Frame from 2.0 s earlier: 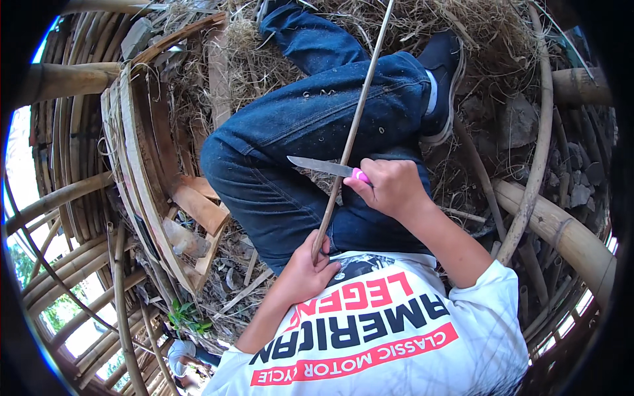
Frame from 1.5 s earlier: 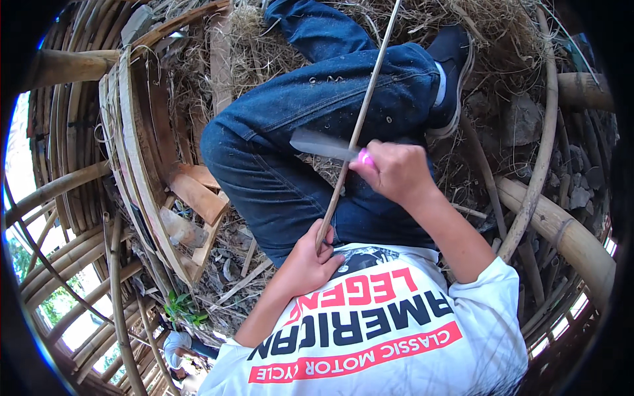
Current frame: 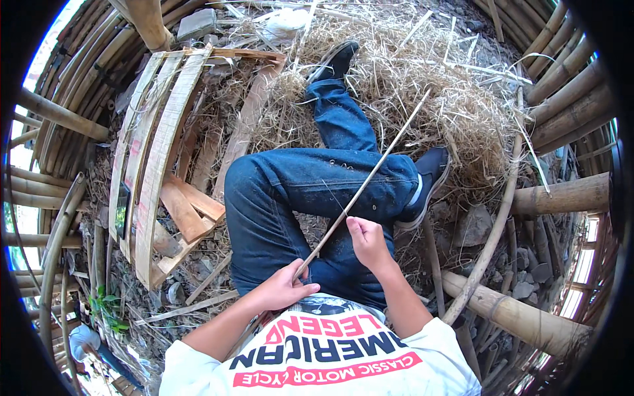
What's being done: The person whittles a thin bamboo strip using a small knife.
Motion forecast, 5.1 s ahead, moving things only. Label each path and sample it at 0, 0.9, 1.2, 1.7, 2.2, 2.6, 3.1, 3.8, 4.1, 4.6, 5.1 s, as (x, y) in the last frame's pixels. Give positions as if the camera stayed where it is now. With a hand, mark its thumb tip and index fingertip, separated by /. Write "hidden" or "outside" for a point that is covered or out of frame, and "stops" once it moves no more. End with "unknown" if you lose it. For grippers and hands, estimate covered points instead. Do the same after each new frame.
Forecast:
thin bamboo strip: (349, 208) (348, 216) (348, 215) (344, 218) (335, 225) (335, 230) (339, 233) (338, 230) (342, 230) (334, 227) (341, 225)
small knife with pink handle: (345, 211) (348, 229) (342, 225) (344, 229) (338, 217) (344, 220) (356, 224) (351, 214) (357, 215) (350, 203) (361, 208)
left hand: (321, 285)/(306, 277) (317, 302)/(310, 285) (312, 303)/(307, 287) (312, 304)/(309, 288) (308, 304)/(306, 285) (308, 305)/(307, 286) (308, 307)/(311, 284) (307, 306)/(310, 287) (305, 306)/(309, 289) (303, 305)/(309, 284) (305, 304)/(313, 284)
right hand: (348, 216)/(353, 233) (350, 234)/(355, 247) (346, 229)/(351, 242) (344, 233)/(356, 242) (336, 228)/(352, 234) (342, 230)/(358, 235) (348, 229)/(364, 233) (346, 222)/(361, 227) (350, 219)/(366, 223) (350, 214)/(365, 219) (356, 213)/(372, 218)

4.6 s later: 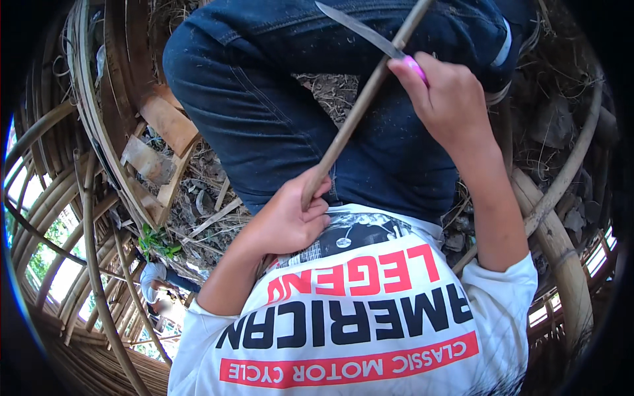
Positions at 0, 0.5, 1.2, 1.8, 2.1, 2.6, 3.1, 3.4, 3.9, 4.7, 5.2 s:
thin bamboo strip: (369, 93) (381, 88) (389, 84) (387, 81) (385, 80) (374, 76) (372, 61) (352, 44) (338, 36) (345, 40) (347, 37)
small knife with pink handle: (392, 51) (413, 61) (423, 63) (415, 53) (419, 55) (435, 37) (470, 56) (488, 60) (412, 67) (357, 57) (317, 81)
left hand: (326, 222)/(334, 189) (330, 220)/(341, 187) (333, 222)/(338, 191) (330, 224)/(333, 194) (328, 220)/(323, 196) (327, 224)/(317, 198) (320, 198)/(300, 183) (288, 190)/(266, 175) (276, 168)/(245, 155) (269, 153)/(254, 150) (271, 153)/(258, 154)
right hand: (393, 72)/(421, 82) (405, 70)/(432, 79) (406, 66)/(435, 75) (406, 61)/(434, 71) (408, 60)/(434, 70) (431, 46)/(446, 75) (461, 76)/(458, 74) (448, 97)/(467, 85) (404, 101)/(399, 91) (360, 68)/(377, 79) (325, 91)/(353, 97)

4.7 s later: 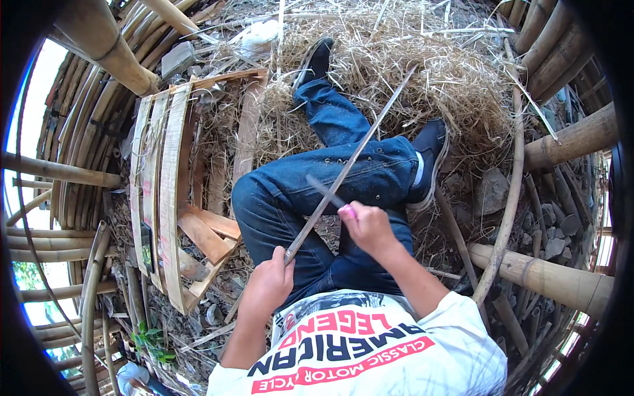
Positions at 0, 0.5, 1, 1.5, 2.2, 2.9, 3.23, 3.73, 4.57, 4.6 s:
thin bamboo strip: (331, 194) (332, 192) (330, 196) (326, 183) (328, 175) (326, 174) (322, 177) (326, 186) (329, 190) (330, 191)
small knife with pink handle: (338, 203) (318, 218) (344, 188) (336, 188) (363, 161) (358, 164) (350, 177) (347, 176) (364, 160) (363, 160)
left hand: (291, 259)/(282, 258) (294, 258)/(285, 259) (292, 259)/(284, 261) (285, 259)/(276, 262) (276, 259)/(270, 259) (273, 256)/(269, 253) (274, 252)/(271, 250) (282, 254)/(274, 254) (290, 252)/(279, 258) (291, 251)/(279, 258)
right hand: (339, 208)/(349, 213) (323, 222)/(337, 225) (336, 199)/(350, 206) (341, 190)/(348, 190) (368, 168)/(362, 172) (368, 167)/(359, 173) (360, 179)/(353, 185) (357, 179)/(355, 178) (368, 168)/(366, 173) (367, 168)/(365, 173)

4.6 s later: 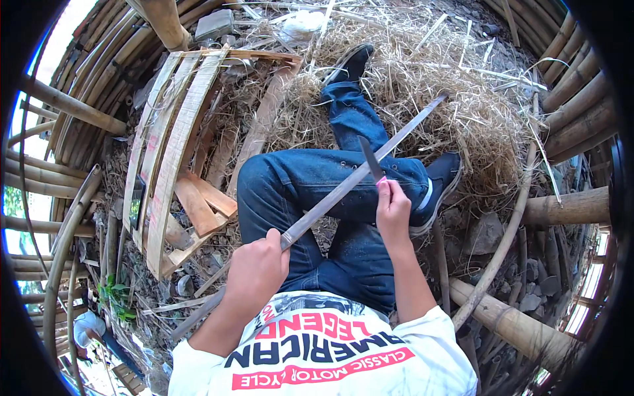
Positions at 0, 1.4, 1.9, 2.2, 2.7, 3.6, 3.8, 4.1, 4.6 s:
small knife with pink handle: (377, 172) (356, 193) (323, 218) (319, 220) (349, 201) (310, 219) (311, 222) (342, 203) (335, 199)
left hand: (285, 243)/(272, 247) (291, 243)/(277, 245) (296, 243)/(282, 247) (297, 247)/(283, 250) (292, 247)/(278, 249) (294, 246)/(285, 247) (294, 248)/(285, 249) (285, 249)/(277, 253) (283, 246)/(279, 256)
right hand: (379, 180)/(376, 185) (359, 199)/(360, 202) (322, 226)/(332, 231) (325, 225)/(337, 233) (349, 204)/(356, 216) (312, 224)/(325, 228) (315, 228)/(331, 227) (343, 212)/(354, 219) (333, 207)/(344, 216)

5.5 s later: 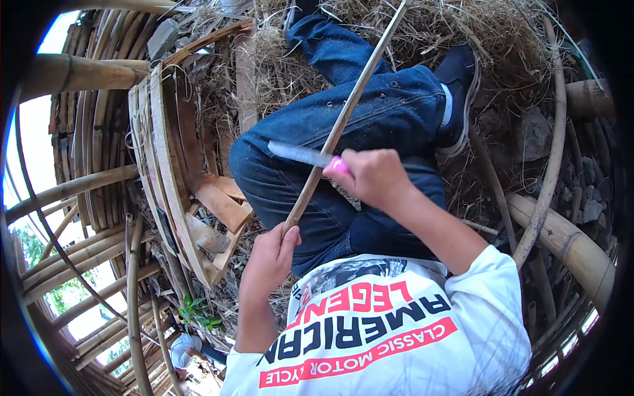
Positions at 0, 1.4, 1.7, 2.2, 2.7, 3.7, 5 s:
thin bamboo strip: (332, 142) (324, 148) (326, 150) (320, 152) (325, 154) (329, 158) (292, 170)
small knife with pink handle: (323, 160) (344, 119) (355, 106) (345, 175) (361, 132) (361, 108) (409, 76)
left hand: (294, 225)/(294, 240) (288, 238)/(287, 252) (286, 241)/(287, 257) (286, 235)/(285, 244) (290, 243)/(279, 253) (284, 254)/(282, 263) (264, 244)/(254, 247)
right hand: (332, 161)/(357, 160) (342, 134)/(364, 138) (347, 125)/(367, 134) (359, 185)/(358, 180) (361, 128)/(365, 147) (350, 125)/(371, 133) (396, 95)/(409, 100)

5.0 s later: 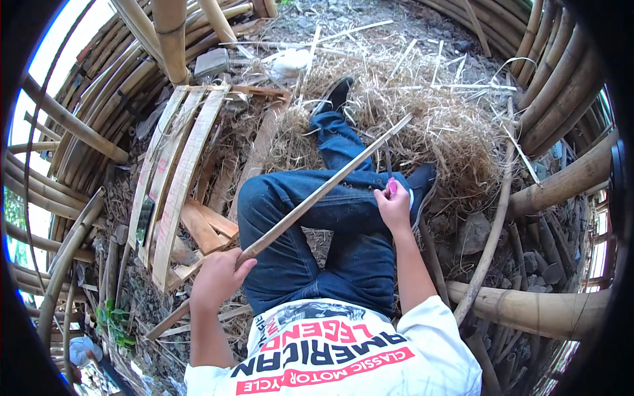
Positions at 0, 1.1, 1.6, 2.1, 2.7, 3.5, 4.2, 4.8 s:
thin bamboo strip: (297, 212) (315, 169) (328, 188) (319, 195) (317, 196) (316, 232) (313, 229) (315, 239)
small knife with pink handle: (390, 176) (422, 154) (299, 225) (325, 204) (339, 194) (329, 227) stops
left hand: (255, 259)/(240, 261) (233, 245)/(229, 248) (262, 249)/(252, 252) (263, 257)/(251, 258) (267, 265)/(255, 263) (262, 291)/(255, 299) (261, 285)/(253, 294) (271, 302)/(263, 305)
right hand: (377, 187)/(385, 192) (407, 160)/(410, 164) (304, 223)/(307, 231) (328, 208)/(338, 217) (339, 197)/(348, 206) (332, 229)/(342, 239) (327, 227)/(337, 237) (330, 227)/(342, 238)

